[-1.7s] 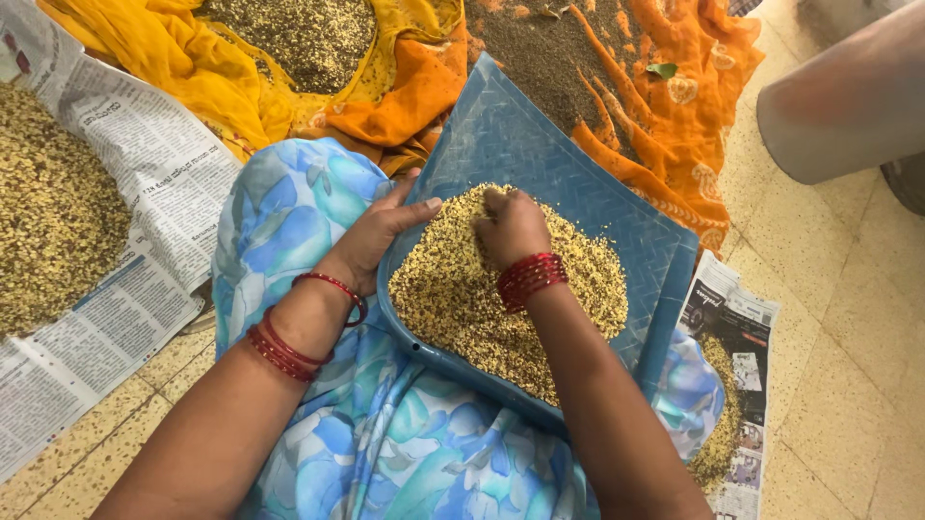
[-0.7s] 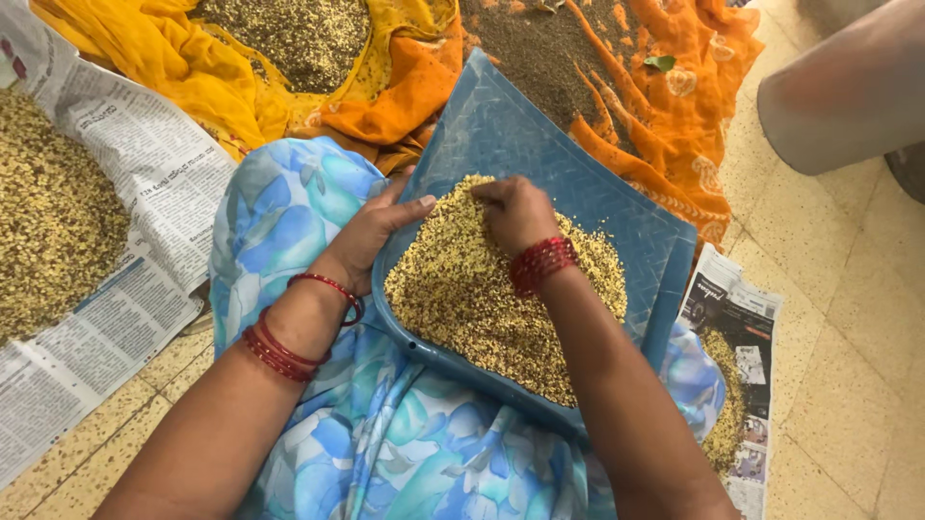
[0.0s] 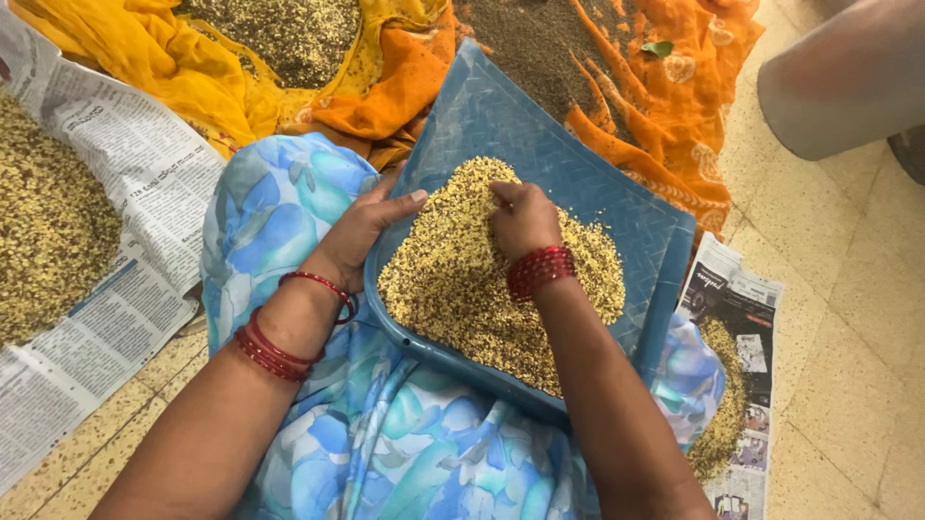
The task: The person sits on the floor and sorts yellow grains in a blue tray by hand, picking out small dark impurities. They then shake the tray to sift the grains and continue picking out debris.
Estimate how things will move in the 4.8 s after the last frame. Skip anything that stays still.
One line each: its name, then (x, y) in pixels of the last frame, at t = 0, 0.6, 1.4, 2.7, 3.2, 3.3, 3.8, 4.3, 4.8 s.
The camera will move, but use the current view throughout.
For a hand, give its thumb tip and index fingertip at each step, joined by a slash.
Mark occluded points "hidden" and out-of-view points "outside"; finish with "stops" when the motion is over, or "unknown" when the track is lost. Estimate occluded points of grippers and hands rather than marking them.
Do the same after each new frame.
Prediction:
blue plastic winnowing tray: (523, 248) (524, 253) (524, 254) (534, 249) (526, 252) (517, 254) (540, 259) (572, 213) (594, 198)
left hand: (423, 195)/(434, 161) (424, 195)/(437, 173) (420, 195)/(437, 174) (424, 192)/(439, 174) (424, 195)/(437, 175) (422, 195)/(431, 174) (400, 169)/(428, 177) (409, 131)/(419, 116) (394, 101)/(418, 102)
right hand: (501, 210)/(495, 204) (608, 269)/(620, 249) (563, 372)/(553, 363) (609, 315)/(596, 302) (659, 308)/(700, 277) (641, 317)/(674, 293) (680, 312)/(674, 293) (688, 295)/(684, 282) (722, 295)/(714, 279)

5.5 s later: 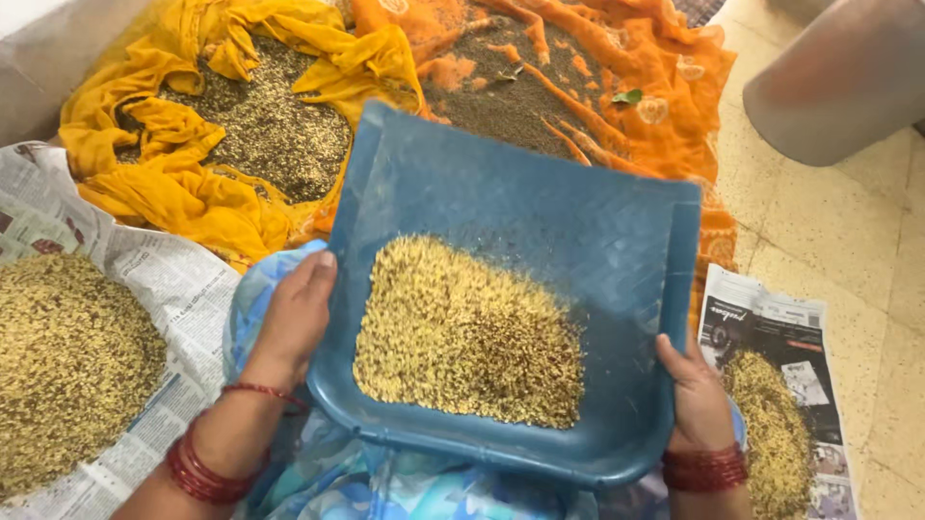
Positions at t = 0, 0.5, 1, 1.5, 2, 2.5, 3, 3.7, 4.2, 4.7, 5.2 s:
blue plastic winnowing tray: (506, 303) (503, 307) (503, 301) (517, 288) (528, 267) (552, 213) (575, 219) (539, 260) (565, 224) (562, 228) (531, 288)
left hand: (332, 251)/(348, 265) (343, 257)/(360, 265) (345, 256)/(364, 257) (347, 250)/(361, 256) (336, 238)/(355, 232) (294, 227)/(318, 234) (276, 222)/(308, 235) (336, 238)/(345, 245) (286, 226)/(319, 231) (264, 233)/(300, 227) (325, 238)/(348, 250)
right hand: (663, 336)/(658, 308) (660, 345)/(654, 320) (652, 344)/(650, 320) (668, 341)/(670, 320) (691, 330)/(690, 319) (721, 328)/(721, 300) (773, 355)/(749, 328) (696, 351)/(687, 328) (755, 344)/(736, 333) (772, 341)/(761, 324) (725, 341)/(717, 328)

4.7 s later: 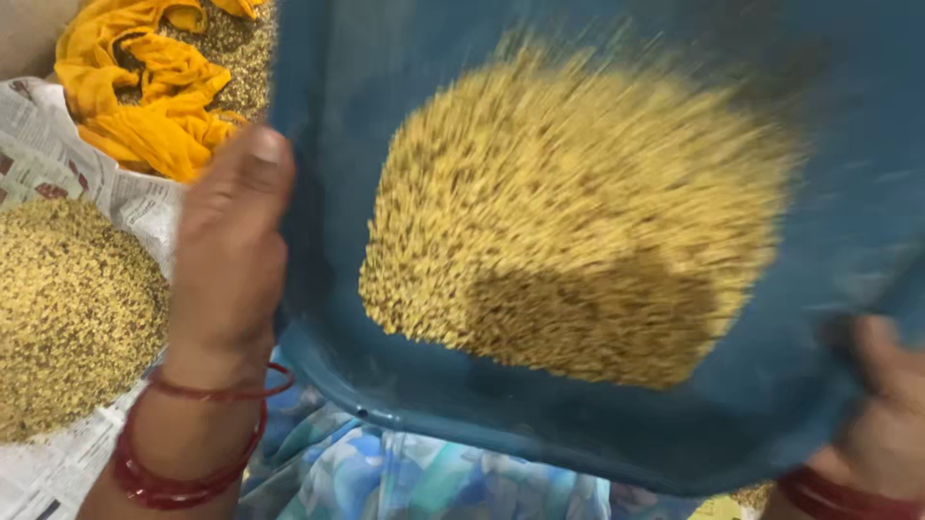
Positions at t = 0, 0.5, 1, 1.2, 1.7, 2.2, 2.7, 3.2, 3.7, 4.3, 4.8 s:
blue plastic winnowing tray: (593, 188) (553, 252) (516, 280) (600, 183) (562, 237) (522, 277) (523, 295) (552, 258) (588, 206) (583, 199) (603, 197)
left hand: (272, 183)/(310, 178) (336, 192)/(360, 206) (359, 225)/(372, 228) (280, 177)/(315, 180) (330, 193)/(353, 192) (362, 220)/(380, 223) (356, 248)/(369, 241) (367, 223)/(377, 219) (345, 175)/(359, 206) (339, 173)/(349, 209) (277, 185)/(305, 203)
right hand: (804, 316)/(793, 297) (752, 314)/(745, 300) (679, 317)/(668, 314) (809, 319)/(790, 306) (782, 323)/(756, 313) (697, 315)/(679, 310) (682, 336)/(665, 322) (712, 334)/(695, 318) (760, 319)/(740, 328) (774, 307)/(751, 308) (807, 325)/(789, 298)

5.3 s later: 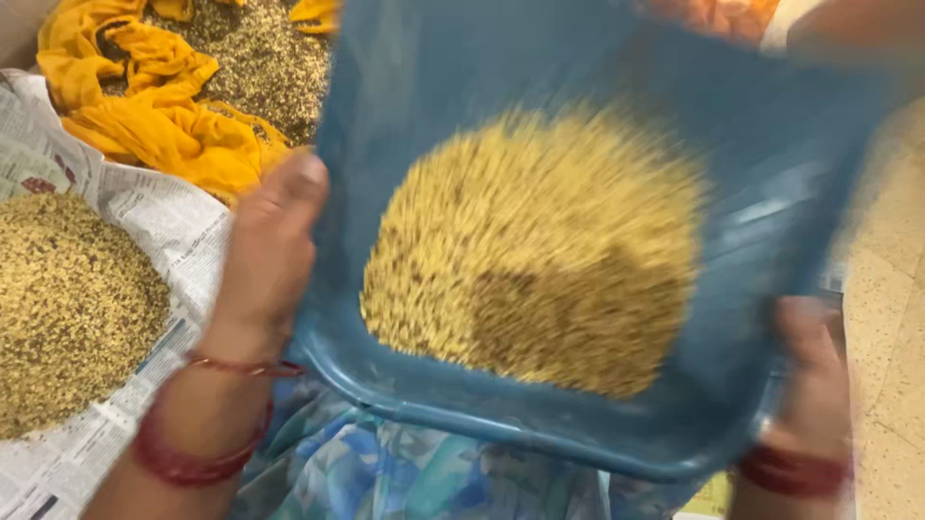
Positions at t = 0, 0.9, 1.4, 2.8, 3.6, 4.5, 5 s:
blue plastic winnowing tray: (571, 217) (550, 244) (609, 176) (541, 272) (546, 247) (575, 208) (604, 152)
left hand: (323, 174)/(343, 178) (354, 208)/(362, 201) (293, 153)/(312, 196) (363, 235)/(377, 224) (350, 181)/(365, 199) (351, 172)/(364, 187) (274, 140)/(285, 189)
right hand: (788, 315)/(760, 297) (712, 305)/(692, 284) (770, 308)/(738, 306) (710, 309)/(688, 299) (741, 302)/(722, 287) (737, 302)/(729, 267) (847, 312)/(794, 288)

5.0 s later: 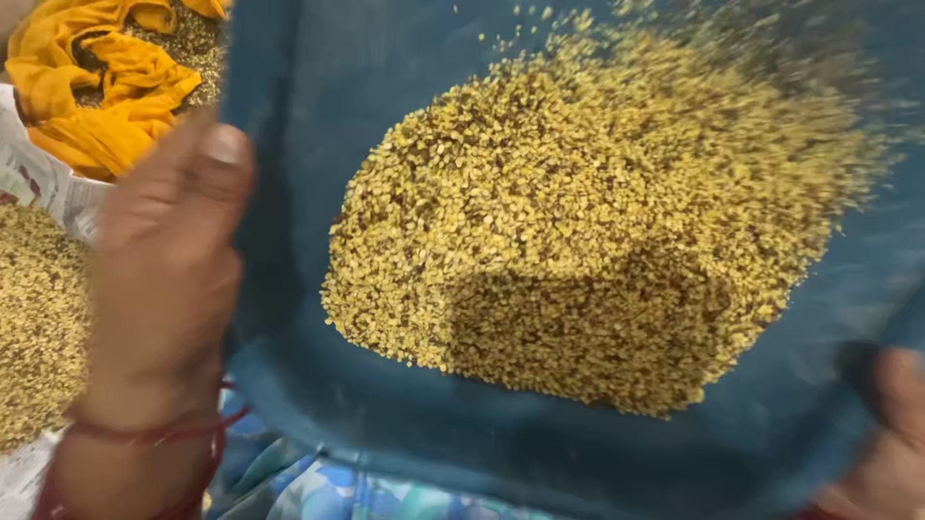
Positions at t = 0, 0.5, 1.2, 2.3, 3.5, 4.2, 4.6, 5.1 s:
blue plastic winnowing tray: (578, 188) (558, 221) (573, 195) (552, 231) (533, 267) (577, 215) (509, 299) (513, 298)
left hand: (249, 171)/(260, 219) (263, 180)/(284, 208) (226, 190)/(271, 174) (268, 189)/(287, 210) (321, 193)/(332, 210) (254, 168)/(277, 182) (344, 239)/(358, 235) (339, 244)/(348, 232)
right hand: (807, 341)/(759, 317) (743, 335)/(731, 295) (762, 338)/(756, 294) (749, 346)/(725, 333) (700, 355)/(699, 331) (788, 355)/(779, 330) (676, 340)/(665, 315) (673, 349)/(669, 315)

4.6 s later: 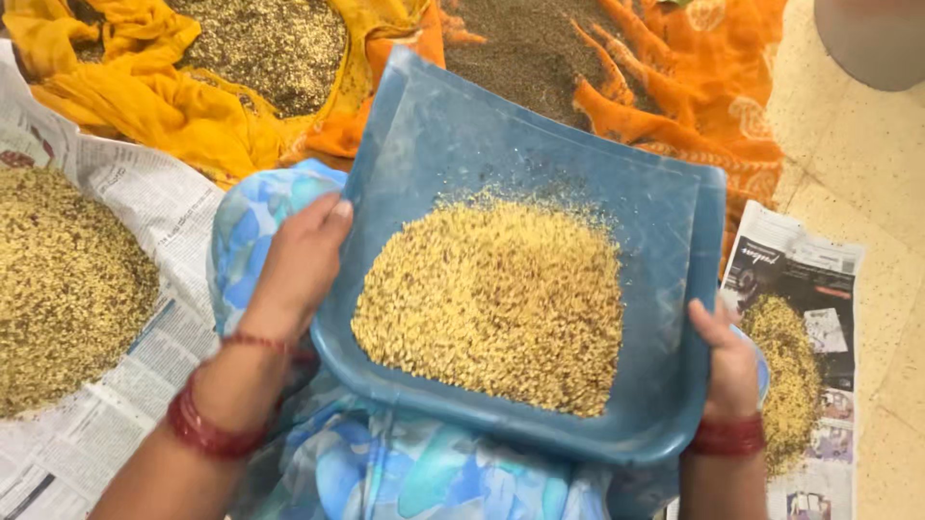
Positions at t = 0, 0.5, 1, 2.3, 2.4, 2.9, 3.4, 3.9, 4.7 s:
blue plastic winnowing tray: (520, 267) (524, 266) (567, 177) (492, 276) (496, 277) (490, 278) (494, 280) (492, 280) (424, 260)
left hand: (347, 206)/(362, 202) (341, 211)/(352, 199) (316, 161)/(324, 189) (370, 257)/(371, 230) (375, 259)/(372, 229) (373, 258)/(370, 228) (376, 260)/(372, 231) (377, 260)/(374, 232) (278, 245)/(288, 242)
right hand: (698, 309)/(686, 283) (694, 318)/(691, 283) (749, 277)/(740, 248) (578, 292)/(548, 276) (570, 301)/(533, 282) (518, 263)/(497, 249) (487, 246)/(457, 236) (450, 246)/(421, 237) (590, 275)/(616, 231)

